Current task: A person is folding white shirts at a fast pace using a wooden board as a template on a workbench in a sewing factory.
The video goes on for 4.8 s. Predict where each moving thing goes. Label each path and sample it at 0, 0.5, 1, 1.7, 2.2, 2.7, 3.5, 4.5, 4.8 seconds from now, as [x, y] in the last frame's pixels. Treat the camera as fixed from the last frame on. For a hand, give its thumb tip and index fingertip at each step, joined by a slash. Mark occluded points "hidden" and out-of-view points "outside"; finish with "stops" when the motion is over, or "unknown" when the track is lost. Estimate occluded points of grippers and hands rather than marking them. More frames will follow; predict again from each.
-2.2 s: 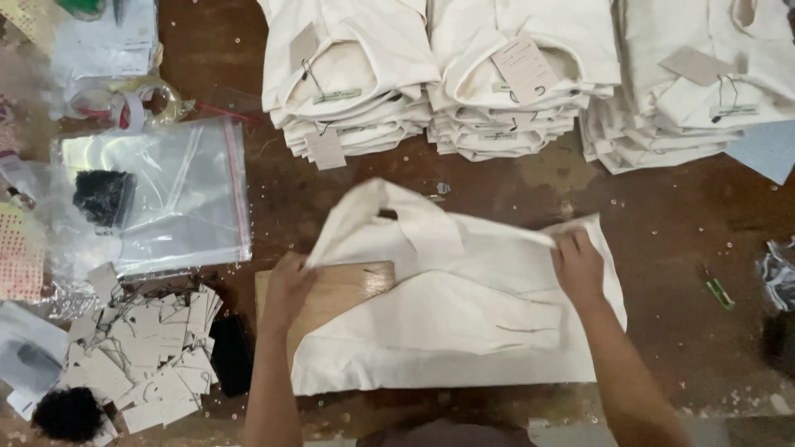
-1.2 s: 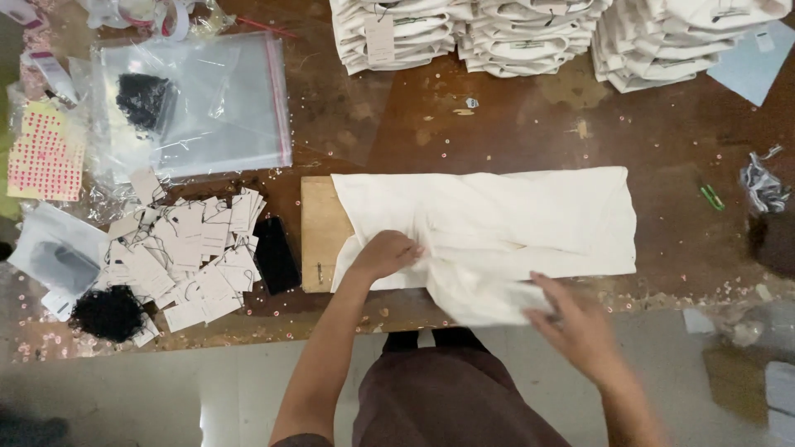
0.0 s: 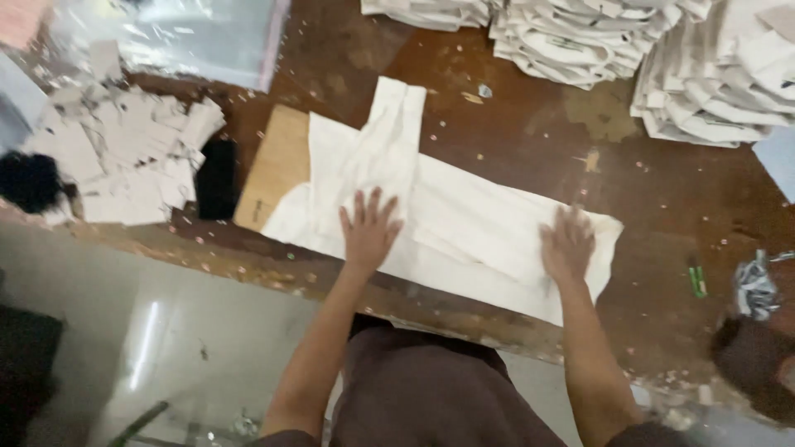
white shirt: [441, 223] [451, 227] [460, 226] [420, 219] [351, 196] [330, 193] [389, 233] [324, 182] [297, 162]
wooden folding board: [276, 168] [276, 168] [276, 168] [276, 168] [276, 168] [318, 156] [463, 247] [562, 205] [562, 205]
left hand: [400, 222]/[395, 198] [572, 336]/[581, 299] [587, 329]/[600, 307] [538, 321]/[486, 287] [283, 214]/[295, 218] [272, 232]/[268, 240] [386, 302]/[367, 296] [286, 237]/[284, 241] [164, 135]/[156, 133]
right hand: [545, 227]/[561, 210] [605, 234]/[619, 215] [616, 241]/[618, 231] [527, 252]/[515, 250] [311, 145]/[297, 145] [356, 140]/[371, 124] [464, 272]/[464, 284] [315, 227]/[321, 193] [289, 206]/[296, 173]

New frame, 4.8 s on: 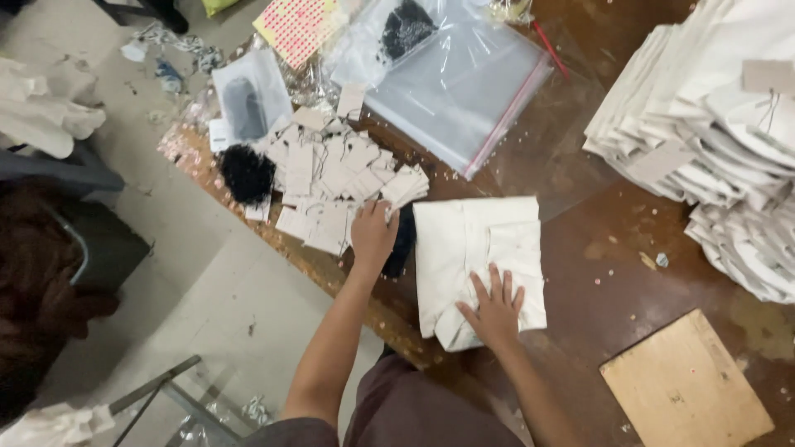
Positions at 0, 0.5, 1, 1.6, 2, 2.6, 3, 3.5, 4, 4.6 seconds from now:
white shirt: [479, 267] [479, 264] [485, 277] [494, 297] [494, 297] [492, 295] [487, 299] [491, 309] stops
paper hang tag with string: hidden hidden [426, 227] [499, 408] [524, 399] [619, 431] [528, 377] stops
left hand: [394, 211]/[387, 205] [417, 190]/[409, 171] [432, 235]/[437, 229] [503, 408]/[507, 392] [532, 418]/[532, 397] [486, 366]/[485, 346] [496, 374]/[492, 360] [496, 376]/[502, 372] [497, 378]/[499, 375] [494, 367]/[490, 364]
right hand: [458, 303]/[473, 274] [458, 301]/[473, 270] [484, 300]/[495, 280] [576, 383]/[567, 382] [531, 407]/[536, 389] [582, 384]/[578, 392] [491, 366]/[488, 362] [490, 362]/[487, 376] [498, 373]/[497, 365] [500, 380]/[509, 366]

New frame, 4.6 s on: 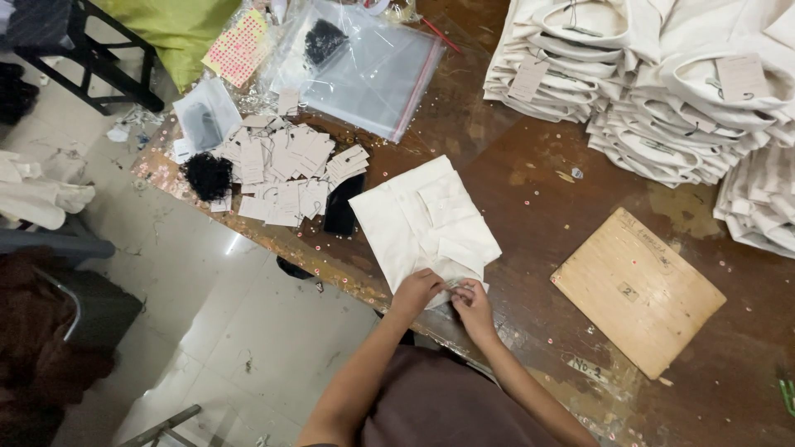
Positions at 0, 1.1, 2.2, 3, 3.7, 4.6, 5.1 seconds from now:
white shirt: [425, 227] [424, 231] [423, 230] [424, 230] [424, 228] [461, 221] outside
paper hang tag with string: [479, 288] [457, 310] [444, 315] [445, 315] [448, 313] [442, 245] [751, 35]
left hand: [444, 284]/[441, 283] [444, 275]/[432, 250] [443, 289]/[447, 271] [444, 287]/[448, 272] [425, 286]/[423, 268] [455, 242]/[436, 223] outside
right hand: [455, 297]/[461, 285] [463, 302]/[459, 303] [452, 286]/[451, 282] [449, 288]/[445, 289] [445, 309]/[458, 308] [491, 227]/[503, 221] outside

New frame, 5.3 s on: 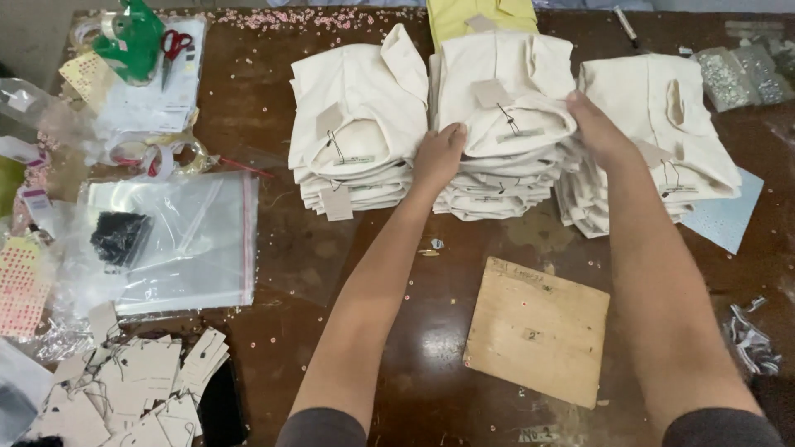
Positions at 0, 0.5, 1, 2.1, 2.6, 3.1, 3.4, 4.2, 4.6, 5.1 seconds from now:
white shirt: [503, 93] [468, 129] hidden hidden hidden hidden hidden hidden hidden hidden
wooden folding board: [537, 332] [537, 332] [537, 332] [537, 332] [537, 332] [537, 332] [537, 332] [537, 332] [537, 332] [426, 360]
white shirt: hidden hidden outside hidden outside outside [489, 400] [441, 355] [429, 353] [442, 366]
left hand: [467, 127]/[459, 123] outside/[375, 446] outside unknown
right hand: [551, 89]/[559, 90] [390, 446]/[391, 411] outside outside outside outside/[753, 445] [415, 279]/[410, 280] [564, 322]/[578, 307] [590, 312]/[601, 317] unknown

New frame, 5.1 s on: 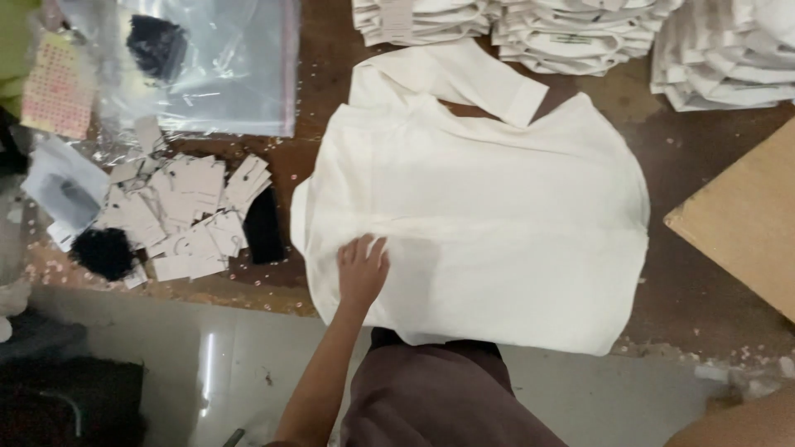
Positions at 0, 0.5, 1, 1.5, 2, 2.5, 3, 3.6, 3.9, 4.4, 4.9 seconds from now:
wooden folding board: [497, 188] [356, 221] [304, 212] stops
white shirt: [478, 223] [486, 219] [486, 219] [487, 243] [494, 205] [481, 206] [485, 198] [477, 196] [480, 218] [469, 231] [462, 233]
left hand: [386, 253]/[385, 239] [280, 264]/[274, 249] [300, 322]/[297, 315] [335, 346]/[310, 324] [311, 293]/[293, 273] [348, 274]/[350, 280] [362, 252]/[355, 228] [380, 104]/[353, 97] [357, 189]/[347, 180] [354, 222]/[356, 221] [382, 232]/[384, 226]

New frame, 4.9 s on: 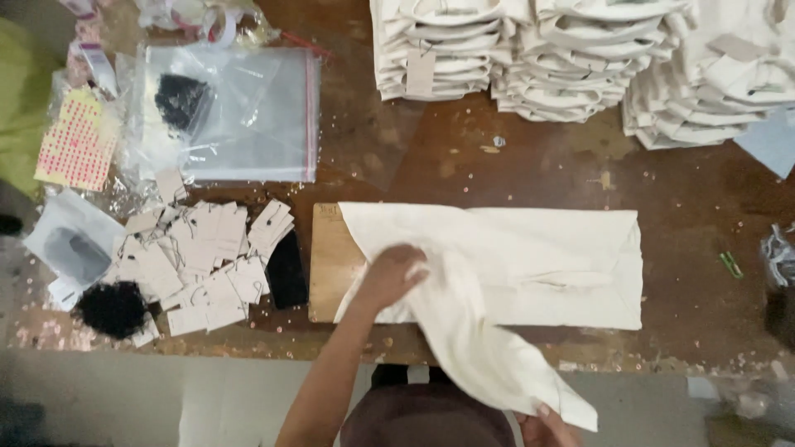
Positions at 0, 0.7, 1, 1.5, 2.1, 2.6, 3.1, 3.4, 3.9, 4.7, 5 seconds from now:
wooden folding board: [333, 261] [333, 261] [333, 261] [333, 261] [333, 261] [333, 261] [333, 261] [326, 249] [492, 297] [566, 261] [616, 225]
white shirt: [491, 267] [493, 260] [492, 266] [477, 268] [454, 275] [418, 260] [390, 265] [397, 261] [414, 267] [410, 258] [410, 256]
left hand: [426, 268]/[422, 264] [398, 281]/[385, 265] [476, 274]/[461, 261] [627, 326]/[614, 298] [558, 329]/[547, 326] [509, 322]/[504, 315] [341, 326]/[334, 331] [336, 313]/[333, 321] [435, 361]/[427, 342] [437, 329]/[423, 332] [429, 317]/[408, 327]
right hand: [539, 391]/[552, 350] [408, 217]/[420, 196] [636, 247]/[646, 235] [629, 250]/[628, 225] [605, 266]/[588, 255] [505, 254]/[490, 253] [360, 213]/[355, 199] [390, 225]/[390, 207] [459, 261]/[446, 258] [628, 271]/[630, 268] [531, 241]/[539, 225]

